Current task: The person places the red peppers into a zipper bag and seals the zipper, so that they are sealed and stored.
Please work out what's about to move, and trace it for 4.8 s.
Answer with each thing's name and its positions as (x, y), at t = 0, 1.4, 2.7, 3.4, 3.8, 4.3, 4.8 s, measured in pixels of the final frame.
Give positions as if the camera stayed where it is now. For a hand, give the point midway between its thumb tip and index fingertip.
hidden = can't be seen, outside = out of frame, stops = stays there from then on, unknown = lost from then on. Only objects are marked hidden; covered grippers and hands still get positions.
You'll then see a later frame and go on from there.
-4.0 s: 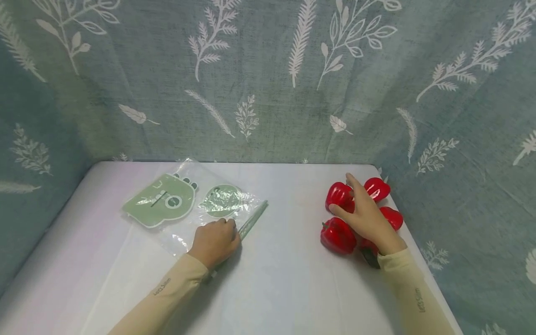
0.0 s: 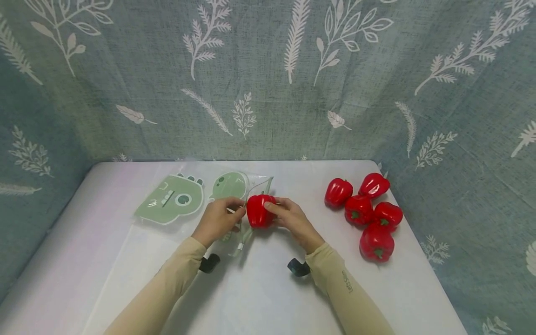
red bell pepper: (261, 211) (252, 217) hidden hidden hidden hidden hidden
right hand: (262, 201) (253, 207) (239, 215) (261, 201) (288, 193) (321, 197) (354, 200)

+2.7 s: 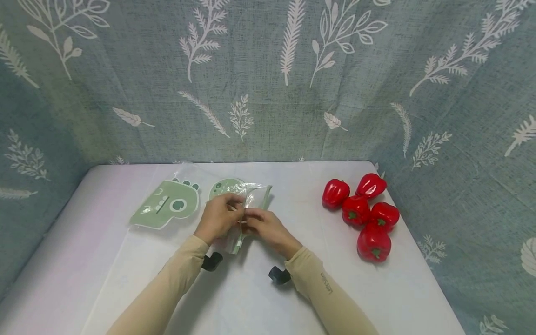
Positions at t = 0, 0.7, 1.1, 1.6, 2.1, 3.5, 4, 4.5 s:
red bell pepper: (374, 244) (374, 244) (374, 244) (374, 244) (374, 244) (374, 244) (370, 246) (361, 246)
right hand: (236, 216) (259, 202) (285, 194) (318, 197) (351, 201) (367, 229) (364, 233) (356, 235)

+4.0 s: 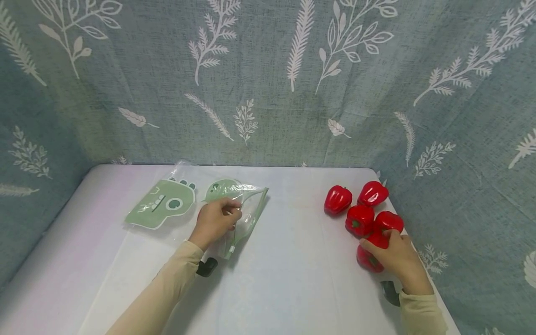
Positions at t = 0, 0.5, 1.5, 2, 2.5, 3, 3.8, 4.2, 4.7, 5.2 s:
red bell pepper: (374, 253) (365, 252) (341, 239) (332, 228) (322, 217) (301, 208) (271, 208) (260, 213) (254, 225) (250, 224)
right hand: (367, 240) (359, 242) (335, 233) (330, 225) (322, 214) (302, 207) (273, 205) (262, 208) (252, 216) (251, 214)

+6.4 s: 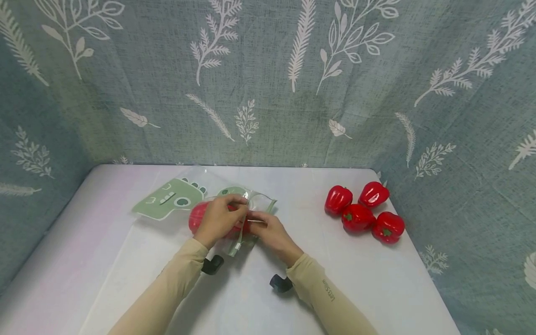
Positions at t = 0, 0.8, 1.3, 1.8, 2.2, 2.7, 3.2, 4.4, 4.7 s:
right hand: (240, 219) (239, 219) (250, 214) (277, 206) (308, 203) (345, 201) (350, 210) (345, 218) (342, 218)

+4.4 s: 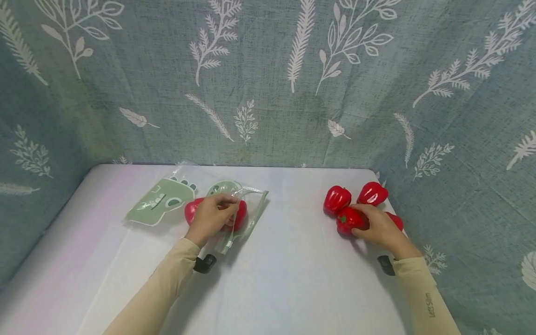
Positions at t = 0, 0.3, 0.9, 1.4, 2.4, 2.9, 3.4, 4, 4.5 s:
red bell pepper: (353, 221) (349, 222) (340, 222) (323, 217) (302, 214) (284, 215) (266, 215) (256, 214) (250, 212)
right hand: (344, 218) (341, 218) (335, 219) (320, 212) (302, 208) (283, 209) (267, 208) (260, 207) (254, 207)

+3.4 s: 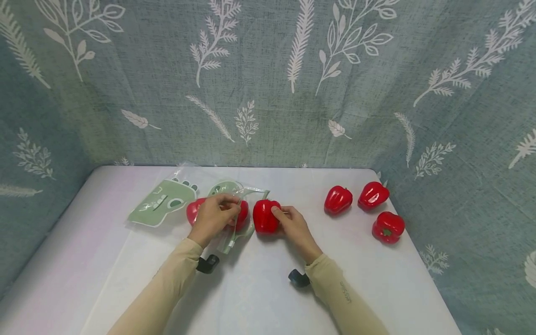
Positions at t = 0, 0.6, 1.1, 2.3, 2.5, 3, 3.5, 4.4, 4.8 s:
red bell pepper: (267, 216) (257, 215) (251, 213) (231, 222) (229, 222) stops
right hand: (268, 209) (261, 208) (255, 208) (233, 219) (234, 219) (248, 213) (286, 199) (363, 194) (378, 209)

